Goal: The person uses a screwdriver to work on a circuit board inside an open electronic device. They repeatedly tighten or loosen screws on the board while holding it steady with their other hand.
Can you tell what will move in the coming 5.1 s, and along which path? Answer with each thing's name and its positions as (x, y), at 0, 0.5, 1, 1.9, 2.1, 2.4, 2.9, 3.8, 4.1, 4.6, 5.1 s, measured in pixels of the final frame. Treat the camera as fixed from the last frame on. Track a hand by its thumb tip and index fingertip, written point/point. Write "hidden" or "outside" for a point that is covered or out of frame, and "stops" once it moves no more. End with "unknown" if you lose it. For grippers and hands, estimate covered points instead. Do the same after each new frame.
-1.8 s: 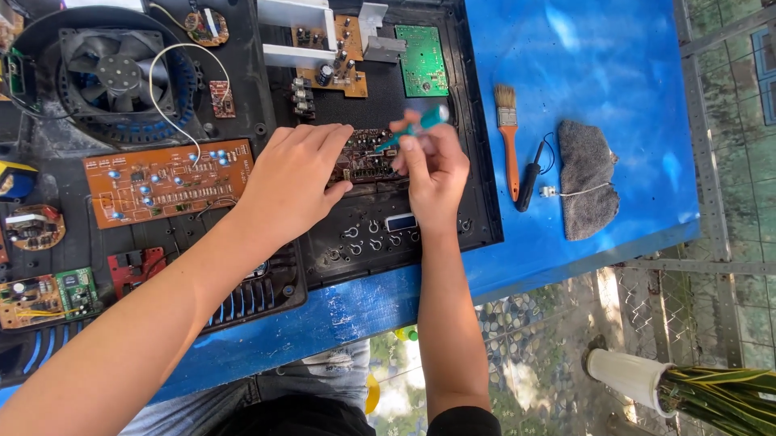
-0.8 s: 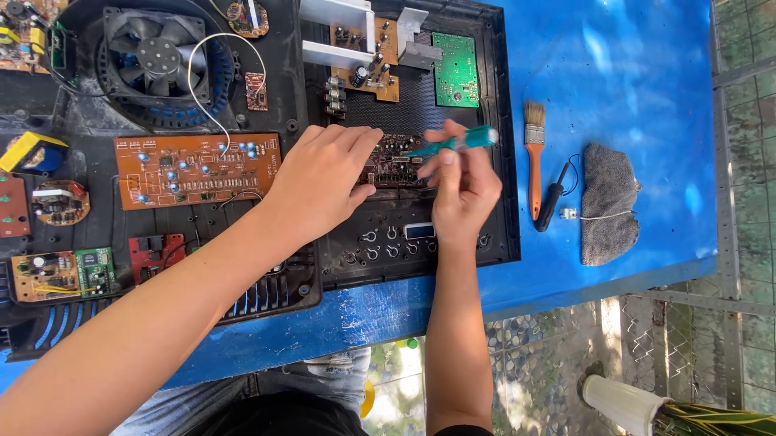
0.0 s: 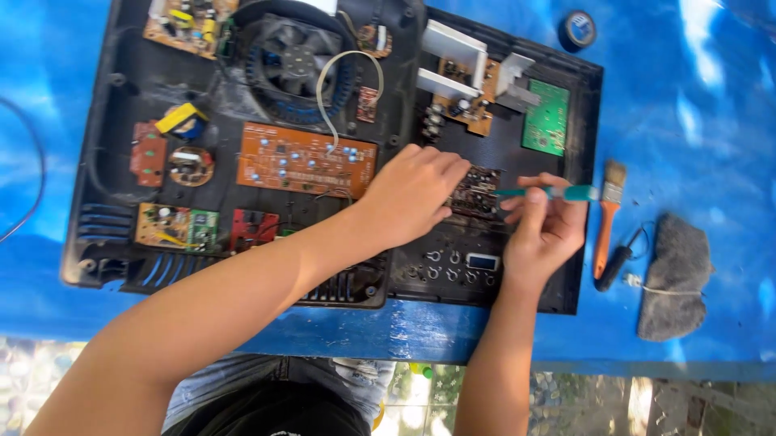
teal screwdriver: (548, 193) (558, 204) (550, 206) (520, 206) (523, 209) (521, 207) (522, 207) (518, 210) (519, 210) (529, 205) (525, 206)
right hand: (532, 187)/(539, 186) (555, 200)/(552, 189) (546, 202)/(543, 194) (509, 196)/(522, 198) (511, 199)/(525, 200) (507, 196)/(523, 198) (504, 198)/(519, 204) (502, 197)/(518, 207) (506, 198)/(519, 208) (515, 194)/(523, 200) (511, 195)/(522, 200)

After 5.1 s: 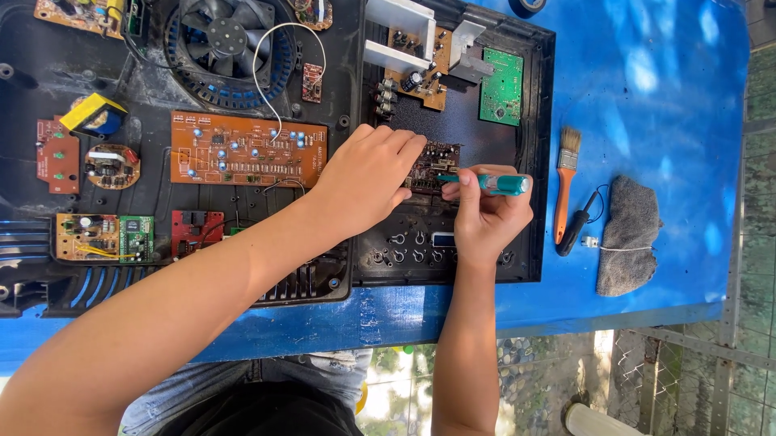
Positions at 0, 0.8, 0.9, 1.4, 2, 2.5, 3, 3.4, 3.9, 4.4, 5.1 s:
right hand: (469, 172)/(480, 176) (471, 169)/(478, 176) (474, 169)/(479, 175) (474, 168)/(481, 174) (475, 170)/(474, 169) (481, 169)/(481, 168) (470, 171)/(478, 177) (471, 169)/(478, 179) (462, 169)/(468, 181) (469, 175)/(474, 193) (464, 166)/(476, 168)

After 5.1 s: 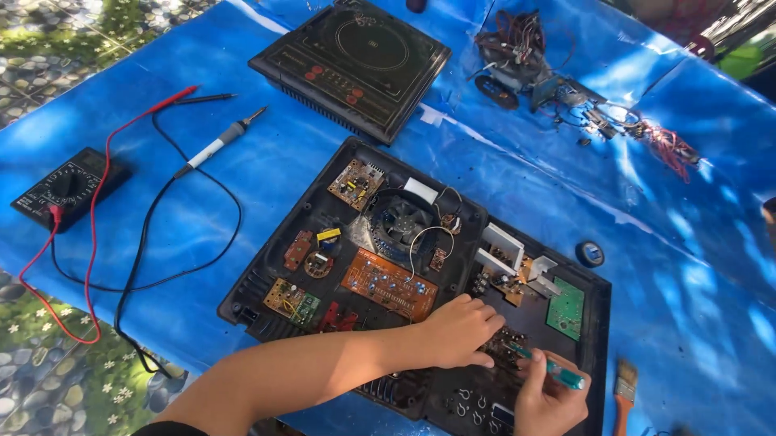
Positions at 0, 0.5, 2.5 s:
teal screwdriver: (548, 366) (562, 377) (564, 376)
left hand: (492, 365)/(498, 321) (502, 276)/(547, 259) outside
right hand: (536, 348)/(544, 355) (556, 360)/(550, 362) (562, 361)/(552, 366)

